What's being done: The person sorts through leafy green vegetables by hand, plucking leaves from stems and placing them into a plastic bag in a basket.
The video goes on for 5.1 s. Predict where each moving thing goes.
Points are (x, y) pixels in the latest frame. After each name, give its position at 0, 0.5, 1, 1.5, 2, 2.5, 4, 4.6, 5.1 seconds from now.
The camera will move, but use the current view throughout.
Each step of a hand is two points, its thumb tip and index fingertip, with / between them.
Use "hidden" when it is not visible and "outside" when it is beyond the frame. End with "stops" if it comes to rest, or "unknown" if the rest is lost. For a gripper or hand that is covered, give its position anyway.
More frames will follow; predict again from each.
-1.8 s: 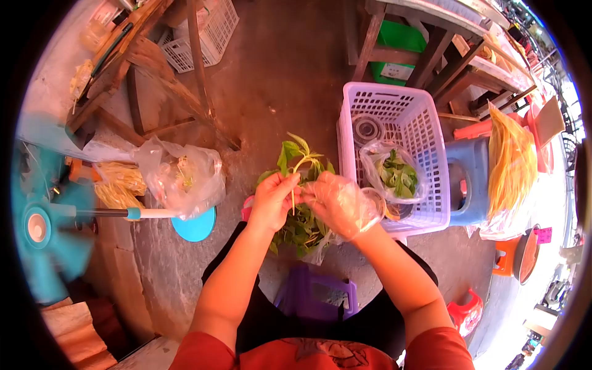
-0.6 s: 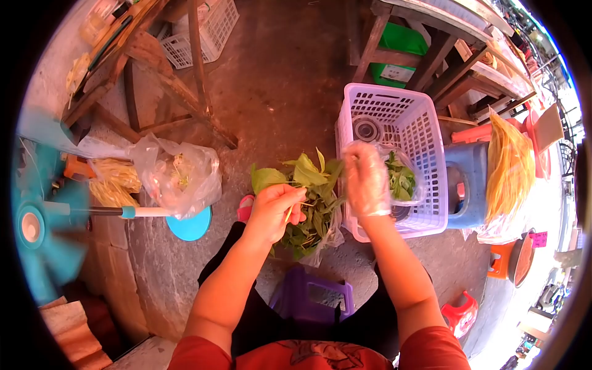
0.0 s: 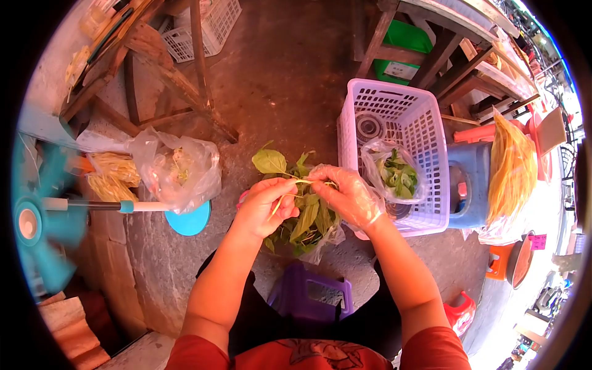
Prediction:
leafy green sprig: (292, 181) (309, 193) (316, 183) (265, 165) hidden hidden hidden hidden hidden
left hand: (289, 180)/(291, 190) (302, 193)/(305, 205) (306, 186)/(307, 196) (261, 161)/(265, 164) (186, 168)/(185, 169) (359, 161)/(360, 152) (303, 210)/(297, 195) (317, 277)/(320, 260) (323, 330)/(332, 308)
right hand: (319, 186)/(315, 183) (320, 186)/(313, 183) (338, 173)/(332, 169) (398, 173)/(401, 166) (409, 148)/(410, 147) (407, 173)/(407, 168) (365, 188)/(363, 179) (375, 246)/(371, 234) (465, 332)/(466, 325)

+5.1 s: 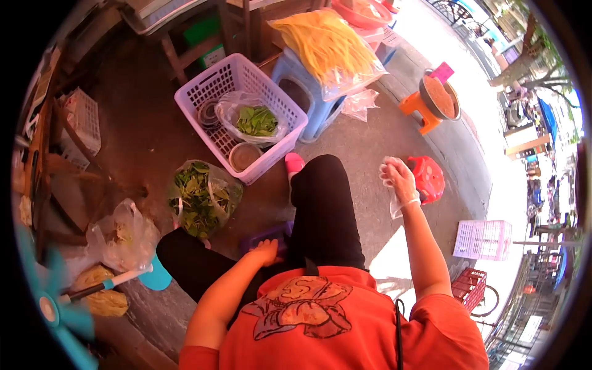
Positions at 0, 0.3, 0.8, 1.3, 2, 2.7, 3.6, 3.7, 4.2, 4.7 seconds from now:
red plastic stool: (426, 179) (426, 179) (426, 179) (421, 170) (299, 168) (277, 248) (269, 243) (268, 242) (264, 239) (264, 239)
purple plastic stool: (270, 240) (273, 244) (264, 249) (281, 248) (282, 273) (310, 275) hidden hidden hidden hidden
left hand: (281, 263)/(274, 242) (279, 265)/(273, 241) (276, 267)/(273, 238) (300, 241)/(278, 241) (303, 251)/(295, 271) (304, 262)/(299, 266) (245, 219)/(244, 216) (234, 213)/(232, 211) (194, 199)/(195, 198) (217, 198)/(216, 200)
right hand: (389, 166)/(386, 161) (420, 223)/(415, 224) (422, 196)/(414, 198) (434, 168)/(430, 177) (299, 162)/(308, 162) (272, 244)/(270, 243) (268, 244)/(267, 237) (267, 241)/(267, 235) (228, 212)/(225, 204) (204, 170)/(205, 162)

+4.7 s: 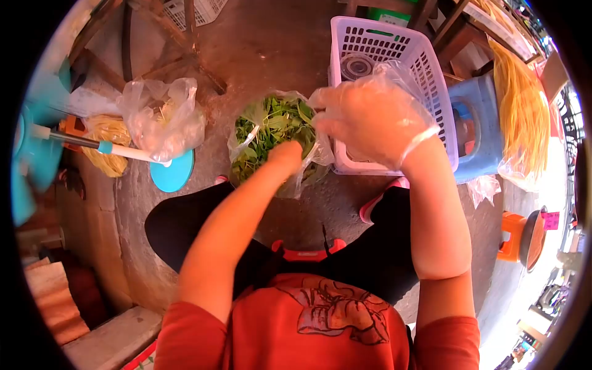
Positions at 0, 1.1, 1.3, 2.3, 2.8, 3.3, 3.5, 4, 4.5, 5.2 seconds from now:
leafy green sprig: hidden (259, 137) (262, 137) (263, 97) (267, 87) (262, 82) (263, 84) (268, 82) hidden hidden
handful of plucked green leaves: hidden hidden hidden hidden hidden (290, 96) (306, 102) (269, 121) (294, 103) (321, 84)
left hand: (296, 162)/(293, 162) (238, 127)/(244, 129) (225, 128)/(235, 126) (231, 97)/(232, 108) (249, 92)/(250, 102) (248, 84)/(249, 94) (249, 93)/(252, 99) (258, 92)/(261, 97) (236, 140)/(231, 141) (293, 144)/(290, 143)
right hand: (328, 122)/(338, 112) (284, 137)/(281, 124) (299, 134)/(299, 125) (278, 102)/(274, 100) (298, 78)/(300, 77) (277, 85)/(277, 86) (308, 73)/(310, 80) (266, 102)/(266, 105) (296, 150)/(304, 146) (312, 84)/(314, 91)

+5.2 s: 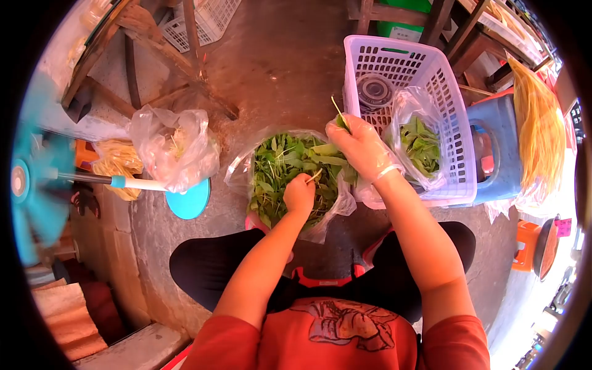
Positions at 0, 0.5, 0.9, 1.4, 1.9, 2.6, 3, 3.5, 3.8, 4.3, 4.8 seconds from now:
large plastic bag of leafy greens: (292, 180) (292, 180) (292, 180) (292, 180) (292, 180) (292, 180) (292, 180) (292, 180) (291, 179) (284, 190) (287, 183)
leafy green sprig: (314, 176) (304, 162) (289, 175) (274, 164) (266, 147) (173, 142) hidden hidden hidden hidden hidden
handful of plucked green leaves: (342, 129) (334, 126) (320, 141) (301, 163) (301, 162) (466, 114) hidden hidden hidden hidden hidden
left hand: (312, 180)/(308, 178) (309, 177)/(308, 177) (281, 179)/(283, 181) (281, 183)/(285, 182) (274, 163)/(278, 164) (181, 144)/(185, 142) (152, 144)/(156, 143) (263, 198)/(268, 192) (240, 174)/(244, 161) (261, 149)/(272, 153) (282, 172)/(275, 172)
right hand: (333, 130)/(335, 136) (327, 134)/(330, 136) (302, 174)/(280, 157) (303, 163)/(297, 152) (289, 178)/(293, 170) (484, 111)/(484, 110) (444, 122)/(448, 112) (286, 191)/(277, 181) (335, 178)/(332, 171) (316, 182)/(304, 171) (328, 174)/(318, 147)

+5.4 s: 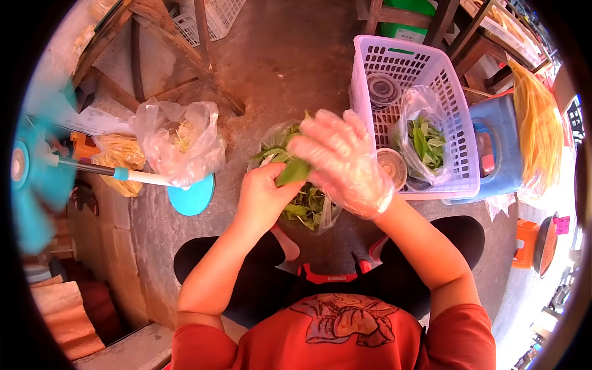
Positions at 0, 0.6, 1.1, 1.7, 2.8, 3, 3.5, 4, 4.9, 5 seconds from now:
teal pedestal fan: (121, 174) (121, 174) (121, 174) (121, 174) (121, 174) (118, 173) (120, 182) (120, 206) (123, 198) (123, 196)
leafy green sprig: (292, 169) (296, 153) (313, 171) (299, 162) hidden hidden hidden hidden hidden hidden
handful of plucked green leaves: hidden hidden hidden hidden (349, 184) (339, 179) (343, 162) (333, 171) (378, 168) (392, 170)
left hand: (298, 180)/(295, 177) (305, 180)/(302, 183) (311, 177)/(308, 181) (293, 155)/(293, 161) (146, 175)/(146, 178) (122, 167)/(122, 184) (122, 171)/(122, 177) (120, 198)/(121, 199) (122, 185)/(121, 195) (123, 181)/(120, 198)
right hand: (320, 170)/(304, 142) (331, 171)/(323, 165) (330, 168)/(327, 165) (312, 171)/(313, 169) (334, 137)/(336, 153) (325, 139)/(326, 154) (328, 132)/(329, 146) (315, 142)/(322, 156) (368, 124)/(364, 139) (385, 124)/(382, 142)

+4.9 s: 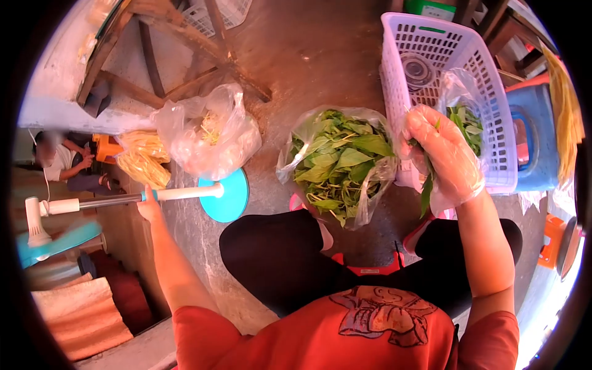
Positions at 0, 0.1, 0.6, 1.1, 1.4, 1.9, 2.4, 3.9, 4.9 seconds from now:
leafy green sprig: hidden hidden hidden hidden hidden hidden (343, 159) (346, 145) (348, 167)
handful of plucked green leaves: (425, 171) (441, 175) (459, 185) (459, 187) (455, 193) (458, 182) (451, 179) (406, 176) hidden
left hand: (147, 184)/(147, 193) (147, 180)/(146, 196) (161, 179)/(160, 183) (320, 196)/(314, 194) (267, 182)/(280, 177) (334, 189)/(330, 186) (312, 162)/(306, 163) (307, 151)/(307, 164) (347, 172)/(338, 179)
right hand: (414, 119)/(409, 136) (435, 121)/(429, 141) (452, 131)/(443, 148) (456, 130)/(451, 148) (451, 137)/(448, 158) (453, 128)/(446, 145) (441, 128)/(436, 144) (393, 141)/(389, 132) (361, 166)/(358, 158)

